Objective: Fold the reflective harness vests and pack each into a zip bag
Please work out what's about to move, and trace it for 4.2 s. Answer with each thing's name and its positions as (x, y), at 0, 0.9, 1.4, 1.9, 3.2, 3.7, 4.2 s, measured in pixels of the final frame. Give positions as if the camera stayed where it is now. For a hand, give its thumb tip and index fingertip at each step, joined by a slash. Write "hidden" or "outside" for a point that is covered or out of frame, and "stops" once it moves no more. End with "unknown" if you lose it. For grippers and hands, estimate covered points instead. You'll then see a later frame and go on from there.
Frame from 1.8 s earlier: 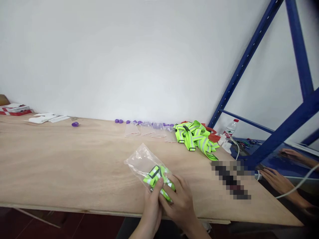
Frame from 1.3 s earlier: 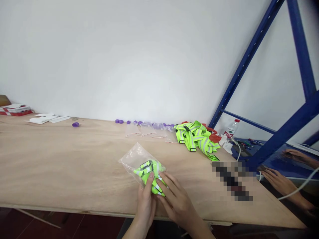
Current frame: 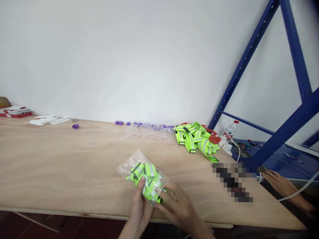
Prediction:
clear plastic zip bag: (143, 176) (147, 179) (146, 174) (180, 193) (194, 193) stops
folded neon reflective vest: (147, 180) (144, 173) (144, 168) (177, 183) (194, 197) stops
left hand: (143, 174)/(151, 170) (156, 180)/(155, 175) (154, 176)/(154, 173) (161, 181)/(169, 187) (157, 165)/(155, 163) (160, 165)/(154, 163) (166, 171)/(160, 169)
right hand: (159, 202)/(156, 192) (157, 198)/(152, 200) (161, 204)/(149, 198) (182, 201)/(172, 189) (190, 174)/(189, 174) (192, 173)/(190, 175) (189, 175)/(187, 176)

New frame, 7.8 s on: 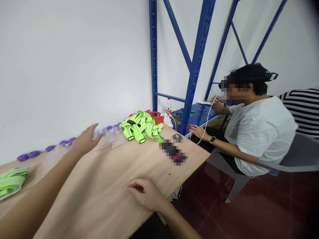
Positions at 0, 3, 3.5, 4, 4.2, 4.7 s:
neon reflective harness vest with black buckle: (140, 127) (101, 130) (60, 183) (96, 192) (91, 211) (94, 209)
right hand: (130, 190)/(125, 188) (148, 146)/(147, 143) (141, 150)/(138, 138) (147, 156)/(146, 148) (154, 166)/(155, 160) outside/(101, 230)

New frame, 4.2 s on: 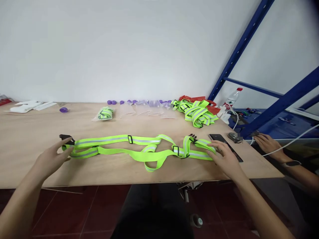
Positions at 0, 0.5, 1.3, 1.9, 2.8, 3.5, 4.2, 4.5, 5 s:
neon reflective harness vest with black buckle: (147, 152) (150, 152) (151, 152) (145, 152) (144, 153) (140, 135) (156, 135) (155, 134) (152, 136)
left hand: (75, 145)/(74, 140) (149, 152)/(148, 155) (145, 144)/(142, 151) (163, 169)/(171, 165) (75, 148)/(70, 151) (111, 71)/(110, 73) (172, 177)/(176, 158) (136, 180)/(142, 184) (132, 154)/(132, 151)
right hand: (207, 149)/(207, 145) (158, 174)/(156, 166) (190, 150)/(187, 151) (190, 139)/(189, 134) (195, 139)/(195, 135) (175, 166)/(176, 165) (185, 95)/(187, 97) (200, 83)/(200, 91) (197, 117)/(207, 123)

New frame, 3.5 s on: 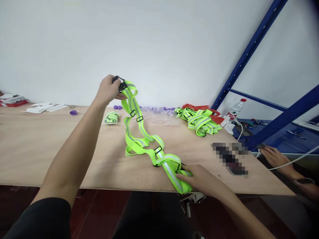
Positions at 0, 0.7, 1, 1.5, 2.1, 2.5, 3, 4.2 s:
neon reflective harness vest with black buckle: (145, 141) (160, 142) (159, 140) (155, 142) (162, 144) (159, 134) (168, 134) (165, 123)
left hand: (122, 80)/(122, 82) (174, 185)/(178, 166) (138, 185)/(143, 190) (135, 159)/(136, 155) (167, 146)/(161, 146) (169, 127)/(165, 127) (151, 103)/(157, 102) (116, 76)/(123, 66)
right hand: (178, 174)/(178, 174) (189, 105)/(191, 107) (204, 94)/(204, 102) (201, 126)/(210, 133) (191, 138)/(191, 134) (173, 130)/(174, 116) (183, 124)/(183, 119) (199, 129)/(192, 121)

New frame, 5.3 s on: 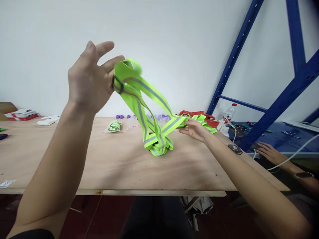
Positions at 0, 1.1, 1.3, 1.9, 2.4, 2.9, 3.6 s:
neon reflective harness vest with black buckle: (152, 116) (168, 143) (172, 138) (175, 124) (169, 141) (160, 147) (160, 151)
left hand: (107, 38)/(119, 42) (181, 118)/(183, 99) (170, 128)/(168, 108) (120, 97)/(122, 95) (119, 116)/(119, 116) (130, 137)/(135, 118) (145, 144)/(148, 119)
right hand: (182, 122)/(181, 118) (161, 120)/(158, 119) (170, 111)/(170, 116) (206, 97)/(199, 90) (194, 112)/(193, 115) (167, 136)/(164, 124) (145, 143)/(143, 134)

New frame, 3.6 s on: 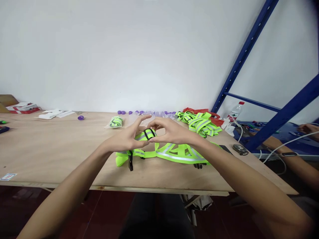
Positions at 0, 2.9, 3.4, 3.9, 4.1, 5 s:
neon reflective harness vest with black buckle: (164, 150) (156, 140) (161, 145) (157, 145) (156, 146) (154, 145)
left hand: (149, 143)/(152, 116) (211, 165)/(222, 167) (128, 165)/(135, 154) (175, 183)/(176, 169) (172, 187)/(174, 173) (99, 153)/(90, 154)

